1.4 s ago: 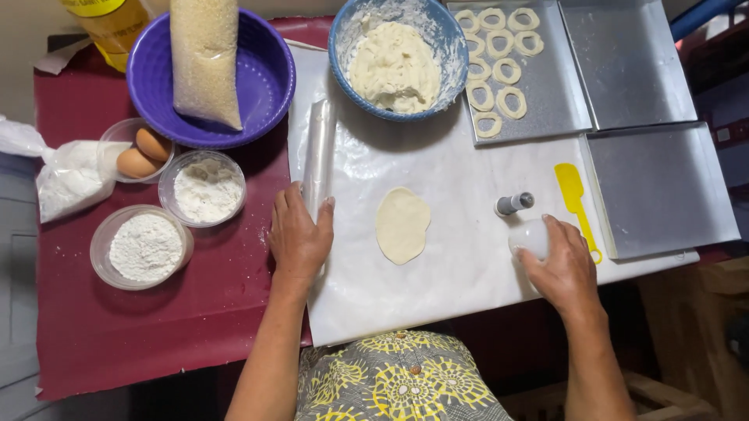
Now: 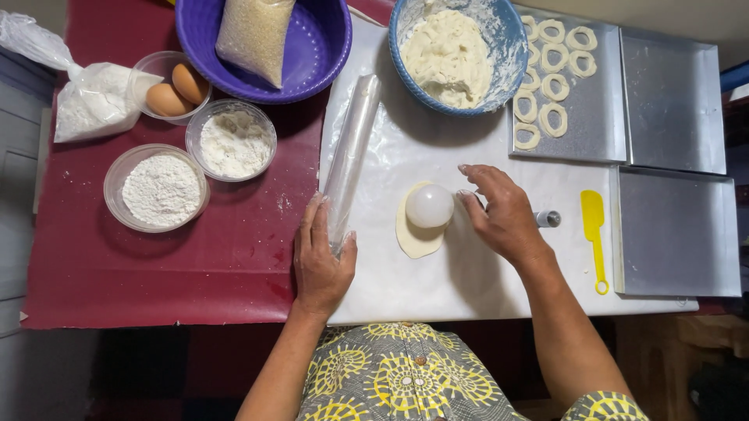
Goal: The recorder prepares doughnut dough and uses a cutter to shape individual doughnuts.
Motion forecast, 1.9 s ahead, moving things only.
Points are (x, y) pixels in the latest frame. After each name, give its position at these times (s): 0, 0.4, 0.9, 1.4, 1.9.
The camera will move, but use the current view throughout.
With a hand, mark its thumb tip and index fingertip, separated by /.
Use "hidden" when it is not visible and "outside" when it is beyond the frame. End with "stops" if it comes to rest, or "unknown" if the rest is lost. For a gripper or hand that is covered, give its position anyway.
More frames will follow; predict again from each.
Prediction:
left hand: (350, 236)/(325, 198) (367, 249)/(358, 217) (413, 272)/(373, 217) (415, 275)/(377, 218) (416, 277)/(381, 220)
right hand: (459, 199)/(461, 167) (434, 234)/(420, 183) (429, 236)/(420, 187) (415, 225)/(442, 189) (422, 234)/(433, 186)

